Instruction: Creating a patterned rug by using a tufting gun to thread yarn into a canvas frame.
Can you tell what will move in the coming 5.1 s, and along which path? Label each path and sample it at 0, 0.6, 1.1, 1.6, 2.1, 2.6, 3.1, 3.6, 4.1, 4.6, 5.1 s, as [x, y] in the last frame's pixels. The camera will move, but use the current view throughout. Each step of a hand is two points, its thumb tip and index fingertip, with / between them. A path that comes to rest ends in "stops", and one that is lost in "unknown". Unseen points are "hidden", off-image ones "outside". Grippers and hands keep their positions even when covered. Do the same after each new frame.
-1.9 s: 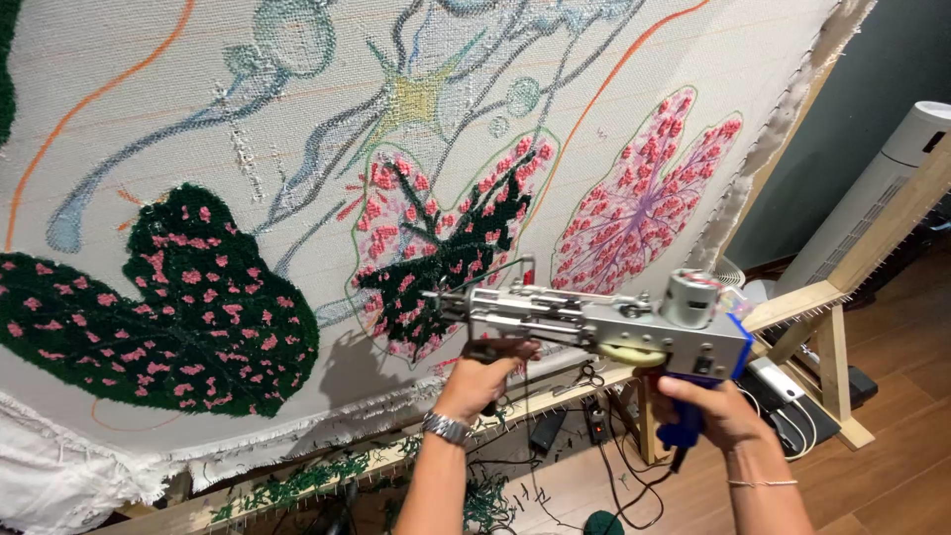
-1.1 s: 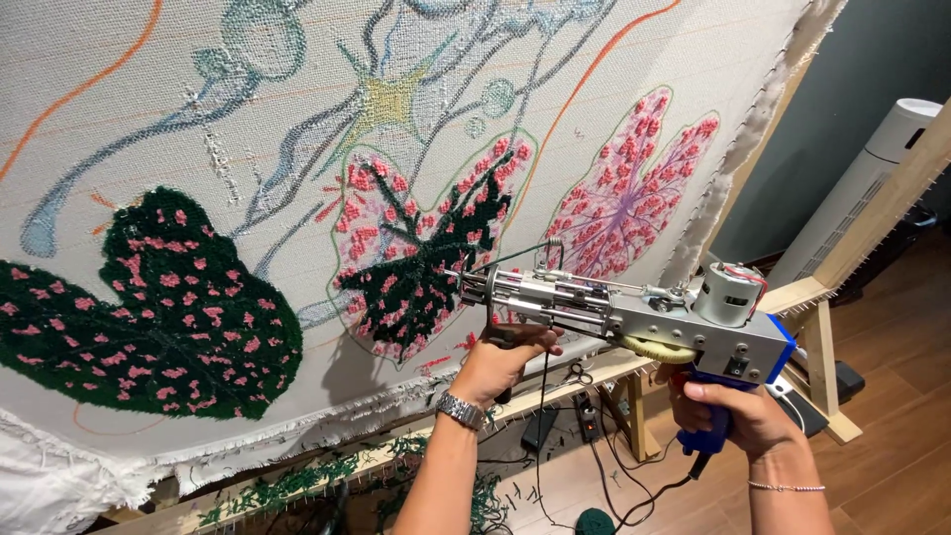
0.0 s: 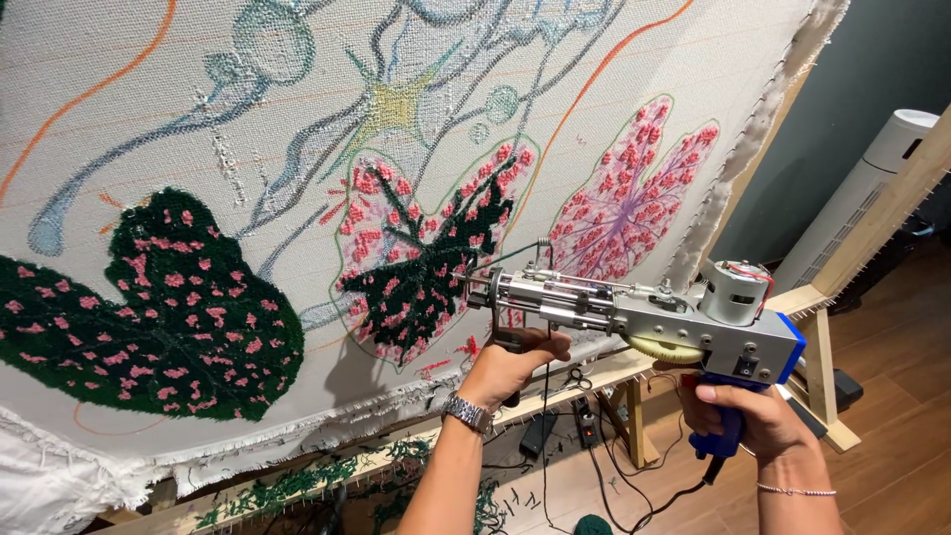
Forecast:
silver and blue tufting gun: [664, 322] [680, 325] [690, 320] [688, 316] [687, 313] [699, 312] [682, 306] [638, 317] [618, 313] [573, 313] [527, 314]
left hand: [551, 353]/[566, 341] [490, 326]/[465, 296] [527, 287]/[526, 267] [517, 275]/[516, 265] [483, 266]/[487, 264] [501, 302]/[502, 284] [580, 331]/[573, 312] [558, 326]/[540, 308] [544, 322]/[532, 313] [503, 297]/[503, 303] [460, 285]/[430, 301]
right hand: [707, 392]/[686, 381] [725, 396]/[698, 387] [733, 394]/[700, 384] [726, 387]/[687, 367] [724, 383]/[683, 366] [733, 385]/[691, 364] [726, 383]/[694, 371] [673, 392]/[661, 384] [652, 387]/[637, 377] [587, 388]/[584, 382] [532, 387]/[547, 355]

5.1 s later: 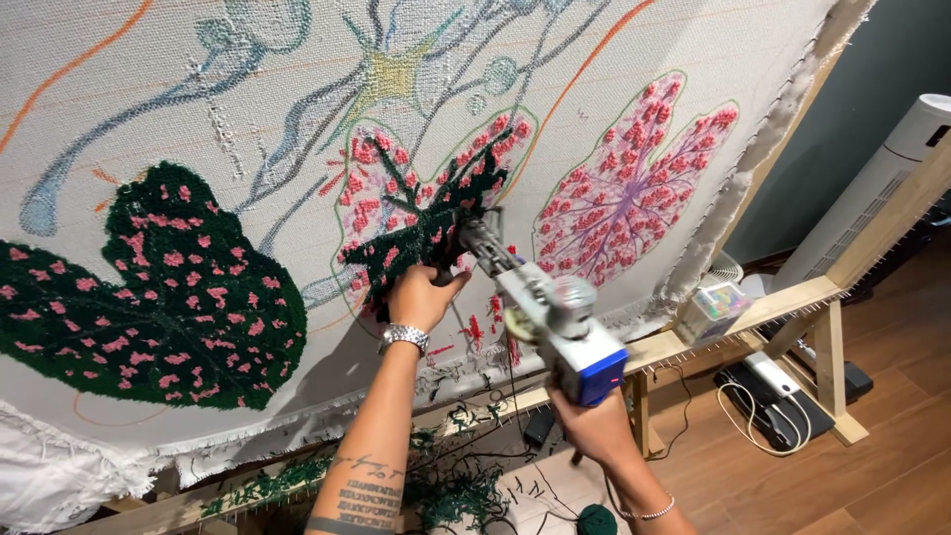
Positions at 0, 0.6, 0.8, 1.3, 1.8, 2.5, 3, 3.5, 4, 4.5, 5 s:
silver and blue tufting gun: [541, 309] [558, 315] [558, 312] [583, 318] [656, 324] [698, 323] [713, 329] [682, 326] [644, 318] [630, 309] [582, 303]
left hand: [470, 278]/[439, 294] [474, 276]/[450, 296] [476, 269]/[451, 287] [490, 287]/[472, 312] [568, 318]/[582, 316] [583, 329]/[593, 324] [585, 330]/[598, 325] [567, 345]/[577, 347] [569, 332]/[550, 346] [563, 320]/[540, 337] [527, 293]/[518, 303]
right hand: [546, 386]/[562, 353] [562, 392]/[561, 374] [562, 384]/[558, 368] [594, 396]/[589, 379] [695, 417]/[686, 396] [744, 417]/[715, 396] [759, 424]/[721, 397] [730, 415]/[709, 396] [685, 402]/[672, 392] [669, 392]/[656, 379] [601, 378]/[590, 361]

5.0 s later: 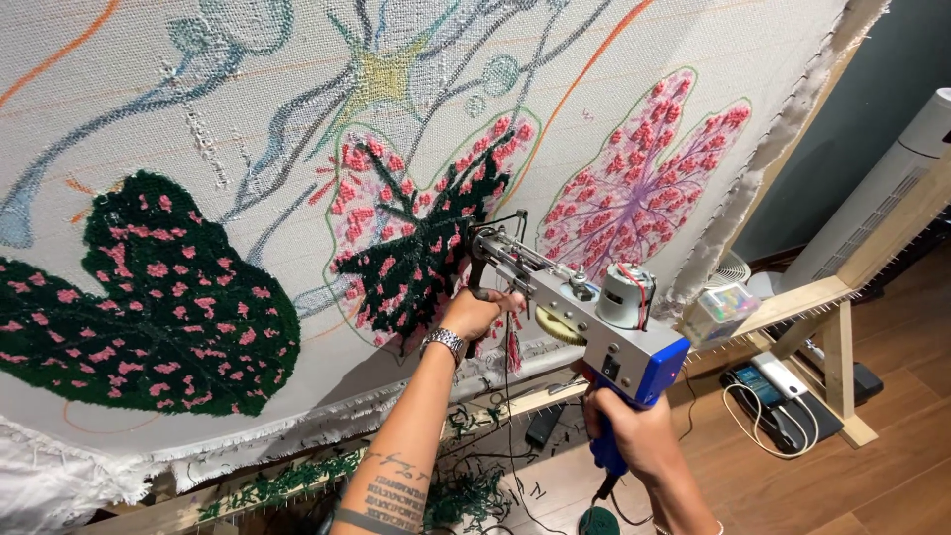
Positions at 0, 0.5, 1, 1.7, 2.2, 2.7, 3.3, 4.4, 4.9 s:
silver and blue tufting gun: [580, 311] [591, 311] [623, 315] [691, 339] [703, 344] [652, 332] [628, 319] [580, 304] [620, 313]
left hand: [522, 299]/[513, 309] [524, 298]/[517, 290] [530, 313]/[532, 286] [599, 325]/[591, 324] [585, 337]/[581, 313] [575, 342]/[568, 343] [562, 328]/[559, 323] [528, 289]/[523, 283] [560, 306]/[558, 299]
right hand: [598, 393]/[587, 374] [607, 396]/[593, 377] [654, 403]/[646, 389] [746, 441]/[722, 411] [755, 445]/[721, 413] [703, 429]/[683, 409] [667, 410]/[655, 402] [609, 387]/[599, 367] [658, 400]/[647, 381]

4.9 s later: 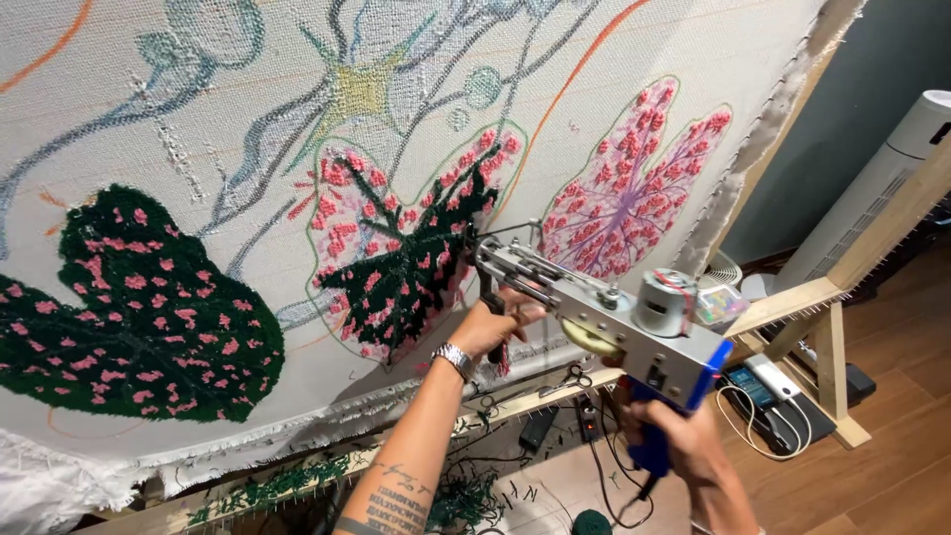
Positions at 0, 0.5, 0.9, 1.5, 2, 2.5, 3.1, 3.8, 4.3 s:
silver and blue tufting gun: [602, 320] [669, 337] [725, 332] [725, 333] [727, 334] [736, 333] [668, 335] [635, 336] [619, 330]
left hand: [541, 313]/[541, 306] [573, 336]/[575, 330] [466, 264]/[484, 268] [502, 307]/[496, 318] [509, 301]/[503, 299] [502, 275]/[497, 274] [533, 348]/[538, 337] [501, 384]/[509, 378] [507, 378]/[493, 363]
right hand: [639, 408]/[629, 389] [724, 437]/[700, 408] [761, 447]/[717, 405] [761, 445]/[726, 409] [767, 450]/[732, 410] [780, 451]/[742, 407] [743, 429]/[693, 400] [720, 410]/[676, 384] [698, 403]/[662, 387]

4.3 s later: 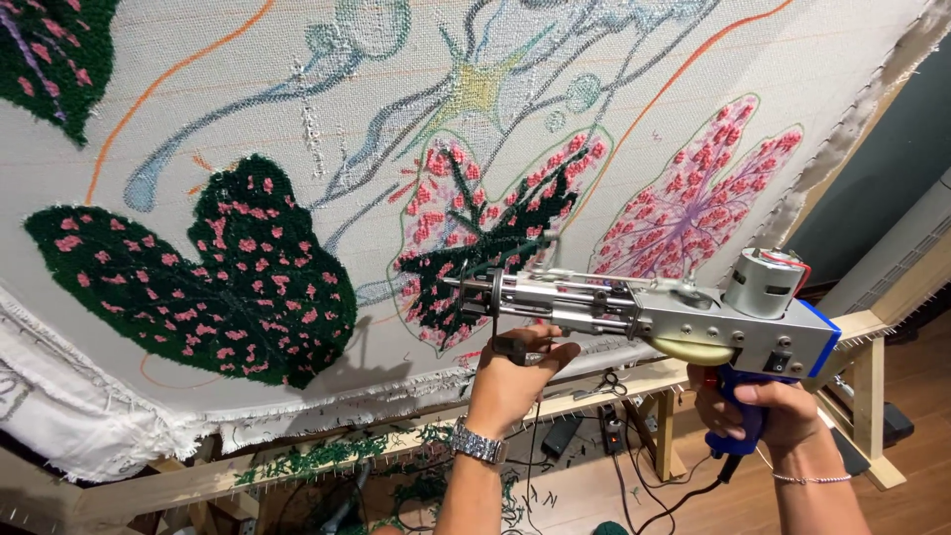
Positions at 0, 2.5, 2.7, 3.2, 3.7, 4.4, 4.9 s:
silver and blue tufting gun: [679, 320] [463, 423] [480, 392] [610, 304] [663, 311] [639, 298] [576, 282]
left hand: [572, 352]/[557, 339] [374, 455]/[370, 442] [395, 430]/[402, 417] [499, 328]/[519, 328] [554, 310]/[560, 312] [541, 293]/[546, 300] [513, 270]/[513, 274]
right hand: [749, 392]/[712, 378] [639, 148]/[614, 157] [615, 285]/[579, 269] [671, 376]/[643, 367] [689, 384]/[688, 385] [662, 369]/[660, 370] [583, 359]/[583, 352]

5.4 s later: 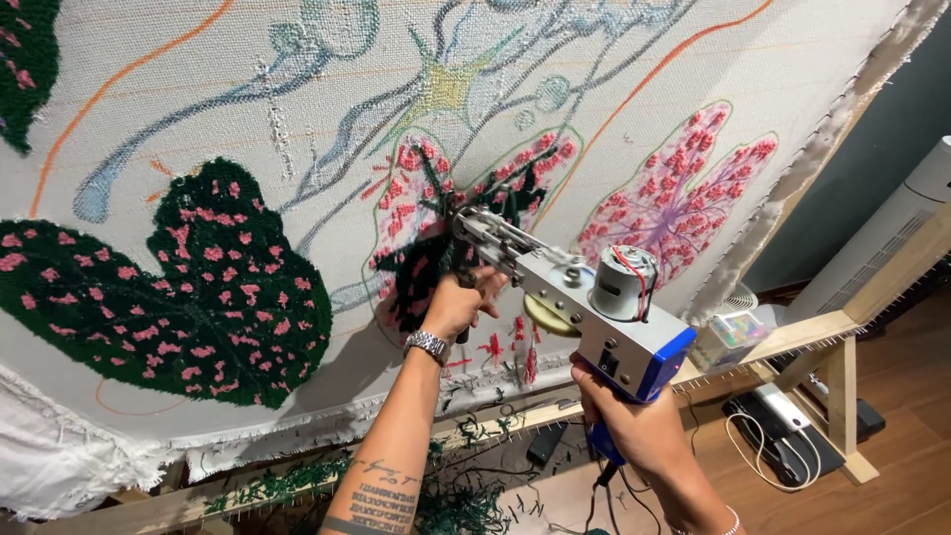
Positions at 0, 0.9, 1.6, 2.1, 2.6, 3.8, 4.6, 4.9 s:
silver and blue tufting gun: [569, 293] [668, 318] [675, 329] [672, 330] [635, 315] [586, 286] [667, 306] [659, 313]
left hand: [493, 293]/[498, 275] [555, 322]/[562, 324] [550, 331]/[564, 329] [553, 334]/[560, 317] [540, 320]/[533, 298] [513, 276]/[510, 265] [561, 310]/[572, 313] [553, 326]/[562, 328]
right hand: [580, 378]/[580, 366] [702, 407]/[691, 400] [713, 419]/[691, 400] [709, 413]/[705, 410] [676, 403]/[667, 400] [608, 370]/[597, 356] [710, 405]/[693, 395] [704, 406]/[698, 400]

